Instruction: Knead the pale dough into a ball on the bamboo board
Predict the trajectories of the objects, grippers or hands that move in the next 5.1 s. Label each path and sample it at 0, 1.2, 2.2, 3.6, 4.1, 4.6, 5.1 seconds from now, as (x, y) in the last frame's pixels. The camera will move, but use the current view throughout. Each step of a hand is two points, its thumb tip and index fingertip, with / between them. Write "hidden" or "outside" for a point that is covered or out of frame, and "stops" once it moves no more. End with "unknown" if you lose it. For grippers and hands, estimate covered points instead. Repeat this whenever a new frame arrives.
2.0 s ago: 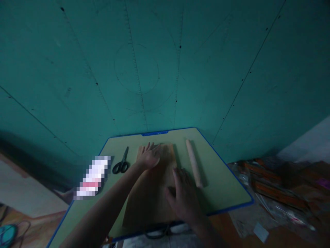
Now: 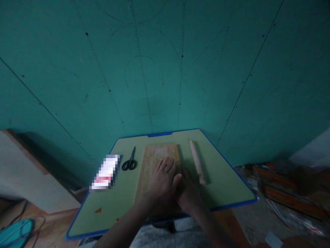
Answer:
pale dough ball: hidden (161, 163) (159, 156) (164, 155) (156, 163) hidden hidden
left hand: (175, 176)/(175, 165) (161, 159)/(165, 155) (163, 144)/(164, 144) (169, 148)/(172, 144) (156, 159)/(159, 152) (178, 164)/(175, 161) (178, 148)/(173, 145)

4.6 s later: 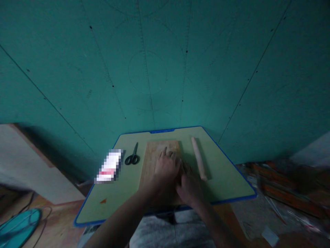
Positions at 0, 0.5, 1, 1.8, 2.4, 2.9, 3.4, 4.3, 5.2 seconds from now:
left hand: (180, 160)/(177, 157) (180, 145)/(175, 141) (170, 151)/(169, 147) (163, 142)/(165, 147) (160, 144)/(161, 146) (162, 147)/(161, 146) (165, 149)/(164, 144) (163, 146)/(166, 150) (158, 145)/(163, 149)
right hand: (176, 178)/(178, 163) (177, 179)/(178, 165) (174, 177)/(178, 163) (163, 152)/(161, 143) (165, 148)/(163, 144) (168, 146)/(164, 145) (168, 146)/(165, 144) (170, 147)/(164, 149) (159, 162)/(161, 144)

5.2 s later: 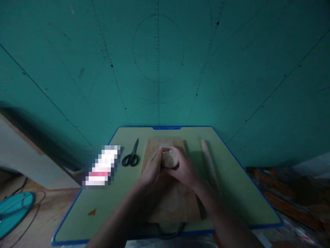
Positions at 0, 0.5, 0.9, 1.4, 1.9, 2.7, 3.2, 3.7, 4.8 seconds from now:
pale dough ball: (169, 158) (166, 159) (158, 160) (158, 168) (158, 164) (179, 155) (174, 157) (182, 165) (172, 156)
left hand: (163, 147)/(168, 152) (163, 147)/(173, 151) (153, 142)/(160, 151) (158, 143)/(157, 160) (155, 146)/(174, 153) (176, 154)/(180, 154) (171, 151)/(179, 159) (187, 175)/(183, 162) (178, 162)/(178, 173)
right hand: (163, 167)/(166, 146) (164, 163)/(163, 146) (176, 156)/(174, 145) (171, 162)/(167, 156) (156, 167)/(154, 165) (181, 136)/(178, 153) (184, 141)/(174, 146) (191, 138)/(190, 157) (174, 146)/(165, 148)

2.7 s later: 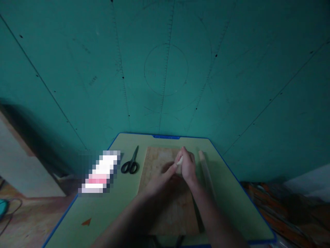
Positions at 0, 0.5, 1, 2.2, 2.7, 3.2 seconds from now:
pale dough ball: (179, 164) (175, 166) (182, 174) (173, 165) (188, 167) (186, 169)
left hand: (176, 164)/(180, 164) (171, 160)/(179, 169) (187, 185)/(182, 172) (178, 172)/(177, 183) (175, 166)/(175, 168) (166, 163)/(165, 169)
right hand: (182, 146)/(178, 162) (185, 151)/(175, 155) (192, 149)/(190, 167) (176, 156)/(166, 157) (190, 153)/(186, 161) (187, 154)/(187, 164)

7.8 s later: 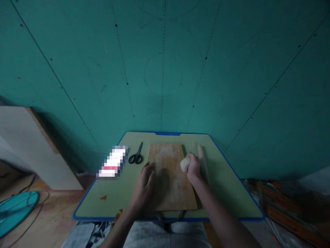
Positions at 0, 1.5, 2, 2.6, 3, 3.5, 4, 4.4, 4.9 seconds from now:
pale dough ball: (186, 165) (166, 153) (167, 155) (176, 155) (177, 155) (185, 155) (175, 155) (174, 162) (176, 157)
left hand: (152, 173)/(154, 168) (161, 143)/(164, 152) (161, 143)/(165, 153) (171, 151)/(169, 151) (172, 152)/(169, 153) (174, 156)/(172, 162) (178, 162)/(171, 157) (176, 167)/(172, 169) (177, 160)/(174, 161)
right hand: (191, 153)/(190, 158) (167, 146)/(164, 151) (169, 148)/(166, 154) (181, 142)/(175, 148) (180, 140)/(174, 148) (187, 141)/(187, 150) (177, 144)/(175, 148) (171, 149)/(175, 159) (178, 144)/(178, 151)

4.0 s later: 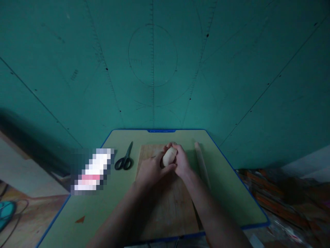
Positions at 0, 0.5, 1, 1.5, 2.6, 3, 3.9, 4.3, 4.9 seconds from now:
pale dough ball: (170, 156) (169, 165) (171, 159) (169, 161) (158, 161) (157, 166) (164, 164) (174, 160) (164, 149)
left hand: (173, 165)/(165, 158) (171, 170)/(166, 173) (172, 164)/(168, 163) (170, 159)/(168, 169) (152, 146)/(157, 160) (151, 144)/(155, 157) (145, 147)/(154, 147) (156, 149)/(160, 159) (165, 154)/(164, 149)
right hand: (172, 144)/(170, 148) (165, 150)/(170, 162) (172, 144)/(173, 152) (171, 145)/(173, 157) (158, 150)/(160, 160) (159, 151)/(155, 163) (162, 148)/(160, 156) (172, 143)/(173, 154) unknown

